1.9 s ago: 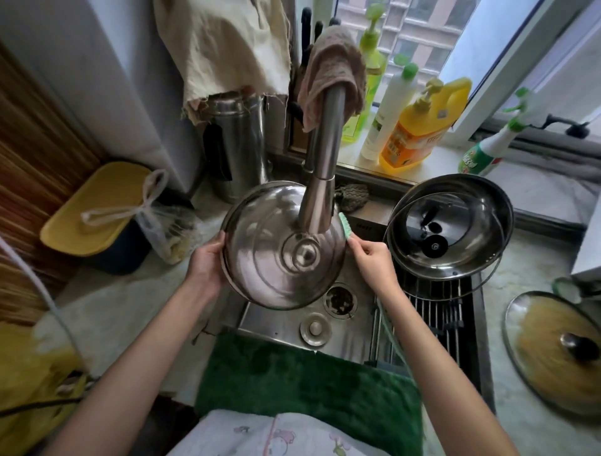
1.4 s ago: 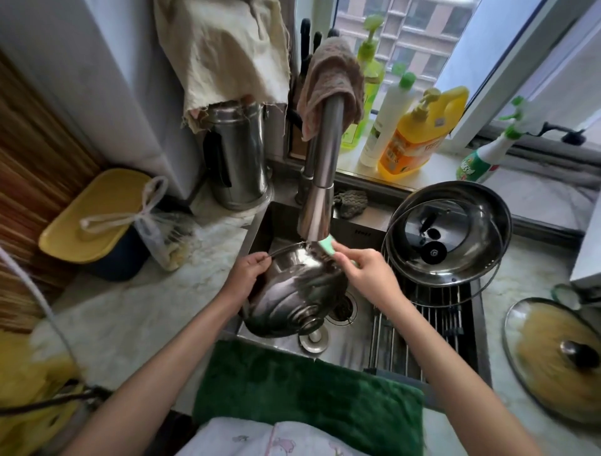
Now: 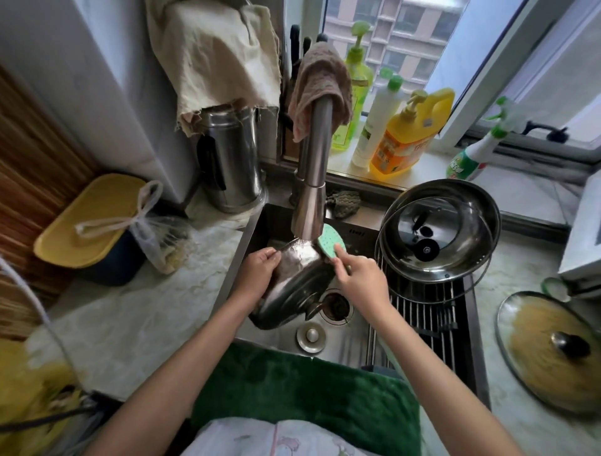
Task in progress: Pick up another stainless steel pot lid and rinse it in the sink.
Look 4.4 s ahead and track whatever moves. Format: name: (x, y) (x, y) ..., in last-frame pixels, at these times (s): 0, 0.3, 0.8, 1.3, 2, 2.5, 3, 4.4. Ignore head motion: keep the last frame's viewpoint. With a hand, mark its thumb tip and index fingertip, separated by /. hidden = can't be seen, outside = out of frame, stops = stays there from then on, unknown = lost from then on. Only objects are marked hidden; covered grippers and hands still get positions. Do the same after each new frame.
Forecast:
stainless steel pot lid: (293, 284) (295, 282) (287, 286) (289, 279) (287, 277) (290, 278) (311, 277) (307, 285)
green long-handled scrub brush: (334, 247) (336, 238) (307, 255) (314, 254) (328, 246) (332, 237) (391, 241) (365, 256)
left hand: (280, 253)/(286, 266) (280, 250)/(288, 262) (276, 250)/(286, 261) (283, 243)/(291, 259) (256, 248)/(263, 251) (267, 251)/(276, 258) (284, 244)/(290, 257) (330, 266)/(308, 245)
right hand: (335, 256)/(335, 240) (337, 248)/(336, 232) (317, 265)/(312, 248) (316, 265)/(314, 244) (328, 253)/(327, 237) (329, 247)/(328, 231) (378, 248)/(382, 231) (350, 258)/(340, 274)

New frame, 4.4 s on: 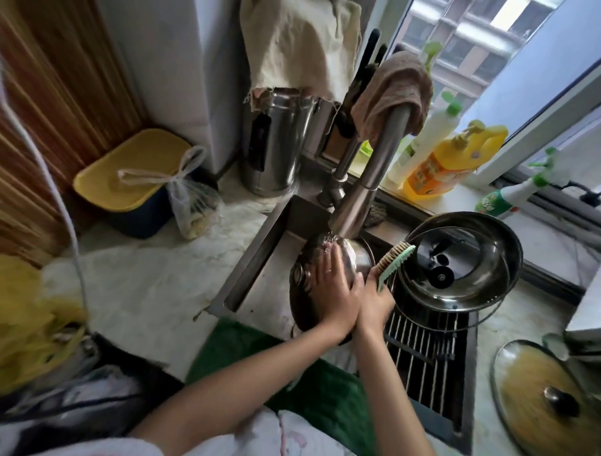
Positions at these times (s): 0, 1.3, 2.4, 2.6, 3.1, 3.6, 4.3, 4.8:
stainless steel pot lid: (327, 282) (336, 288) (364, 286) (365, 289) (370, 285) (352, 271) (343, 265) (381, 281)
green long-handled scrub brush: (390, 268) (381, 262) (391, 342) (391, 348) (388, 331) (375, 299) (360, 296) (380, 329)
left hand: (356, 269)/(336, 244) (324, 226)/(326, 233) (313, 251)/(317, 249) (321, 249)/(326, 245) (320, 252)/(321, 242) (313, 251)/(309, 238) (307, 250)/(308, 234) (334, 249)/(330, 239)
right hand: (375, 266)/(361, 279) (369, 261)/(360, 284) (422, 291)/(403, 299) (424, 301)/(397, 303) (423, 300)/(399, 297) (395, 288)/(392, 291) (390, 276)/(382, 280) (422, 307)/(404, 304)

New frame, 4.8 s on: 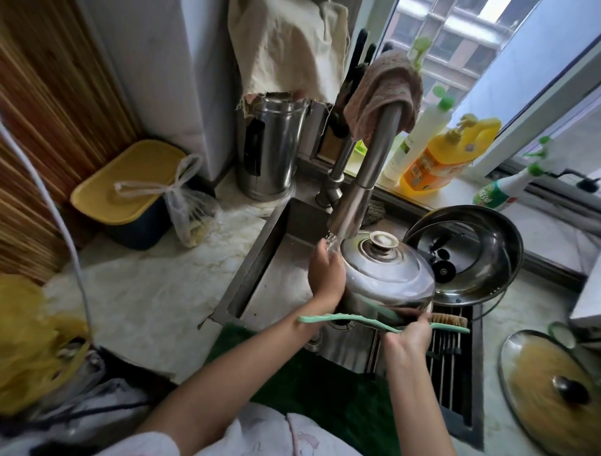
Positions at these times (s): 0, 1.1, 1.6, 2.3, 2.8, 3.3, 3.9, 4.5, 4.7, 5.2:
stainless steel pot lid: (383, 279) (330, 282) (325, 291) (328, 293) (339, 300) (373, 288) (370, 282) (430, 280) (427, 298) (341, 310)
green long-handled scrub brush: (385, 327) (370, 258) (362, 270) (371, 272) (397, 289) (399, 345) (390, 332) (510, 294) (425, 338) (427, 296)
left hand: (334, 250)/(330, 239) (337, 240)/(338, 235) (336, 253)/(331, 244) (329, 240)/(332, 243) (315, 242)/(326, 254) (320, 247)/(324, 238) (324, 227)/(336, 236) (377, 264)/(380, 273) (399, 249)/(399, 283) (306, 306)/(308, 307)
right hand: (425, 303)/(407, 301) (359, 251)/(351, 261) (352, 273)/(347, 282) (360, 269)/(356, 288) (383, 280)/(373, 296) (427, 306)/(410, 295) (417, 305)/(408, 298) (488, 284)/(468, 306) (438, 330)/(433, 327) (417, 302)/(404, 284)

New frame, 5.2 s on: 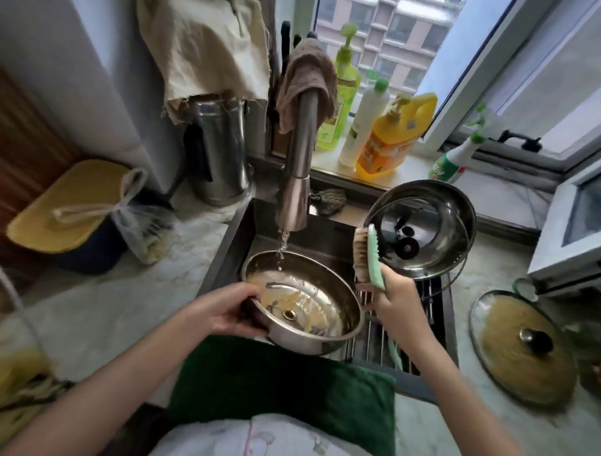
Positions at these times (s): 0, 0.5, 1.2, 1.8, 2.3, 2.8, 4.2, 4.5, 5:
stainless steel pot lid: (301, 302) (255, 291) (284, 296) (266, 276) (253, 257) (253, 258) (257, 244) (261, 252) (268, 258)
green long-handled scrub brush: (376, 275) (304, 285) (323, 236) (347, 236) (356, 280) (344, 256) (282, 288) (345, 273) (350, 289)
left hand: (265, 304)/(270, 305) (208, 290)/(214, 294) (228, 285)/(233, 289) (216, 268)/(224, 266) (214, 258)/(220, 244) (226, 261)/(223, 209) (235, 260)/(208, 207) (239, 273)/(222, 216) (240, 276)/(224, 225)
right hand: (368, 282)/(353, 266) (275, 239)/(266, 231) (285, 259)/(259, 252) (300, 250)/(281, 243) (303, 276)/(290, 270) (298, 258)/(291, 250) (281, 287)/(273, 285) (306, 248)/(299, 229) (320, 262)/(314, 233)

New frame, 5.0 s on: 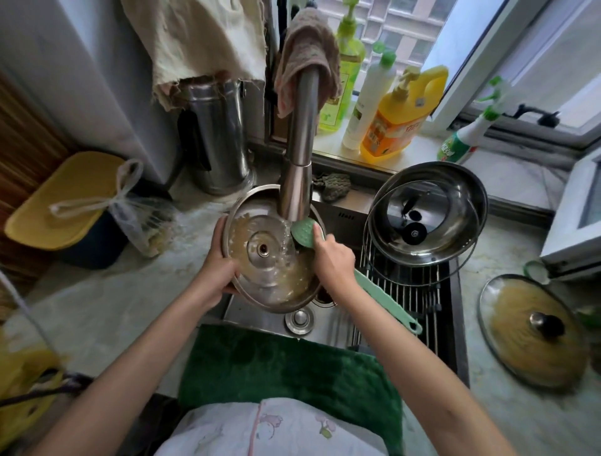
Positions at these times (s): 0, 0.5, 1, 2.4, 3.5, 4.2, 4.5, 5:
stainless steel pot lid: (273, 248) (276, 237) (292, 241) (310, 267) (303, 283) (304, 284) (305, 285) (294, 285)
green long-handled scrub brush: (358, 277) (279, 290) (330, 278) (301, 243) (364, 211) (339, 202) (334, 201) (331, 196)
left hand: (245, 268)/(227, 215) (239, 269)/(228, 219) (248, 271)/(253, 259) (268, 283)/(270, 265) (246, 288)/(254, 291) (244, 280)/(242, 276) (246, 282)/(248, 276) (238, 278)/(235, 268)
right hand: (327, 250)/(319, 221) (275, 288)/(268, 281) (290, 260)/(279, 251) (304, 256)/(297, 235) (314, 230)/(317, 227) (302, 233)/(290, 237) (303, 229)/(283, 234) (305, 238)/(297, 240)

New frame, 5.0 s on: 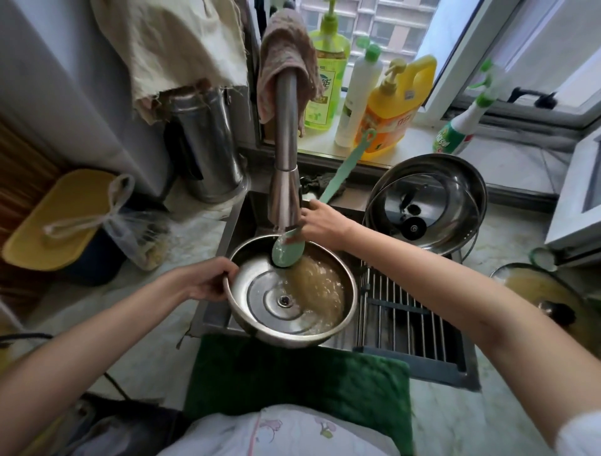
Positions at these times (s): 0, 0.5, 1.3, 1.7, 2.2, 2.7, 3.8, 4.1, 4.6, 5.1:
stainless steel pot lid: (291, 291) (286, 278) (277, 256) (276, 250) (265, 236) (288, 219) (351, 252) (372, 245) (336, 257) (295, 269)
green long-handled scrub brush: (325, 197) (345, 205) (372, 267) (304, 324) (329, 240) (394, 233) (419, 242) (449, 274) (390, 315) (356, 271)
left hand: (233, 287)/(230, 277) (234, 276)/(233, 269) (245, 265)/(245, 207) (241, 265)/(235, 211) (232, 271)/(214, 220) (251, 275)/(265, 259) (281, 282)/(285, 272) (285, 281)/(289, 270) (288, 291)/(300, 287) (255, 297)/(263, 288)
right hand: (301, 241)/(293, 243) (311, 231)/(291, 226) (335, 256)/(324, 243) (272, 303)/(268, 294) (336, 253)/(336, 230) (357, 215)/(371, 223) (406, 257)/(421, 238) (441, 289)/(459, 257) (382, 262)/(381, 264) (294, 261)/(274, 239)

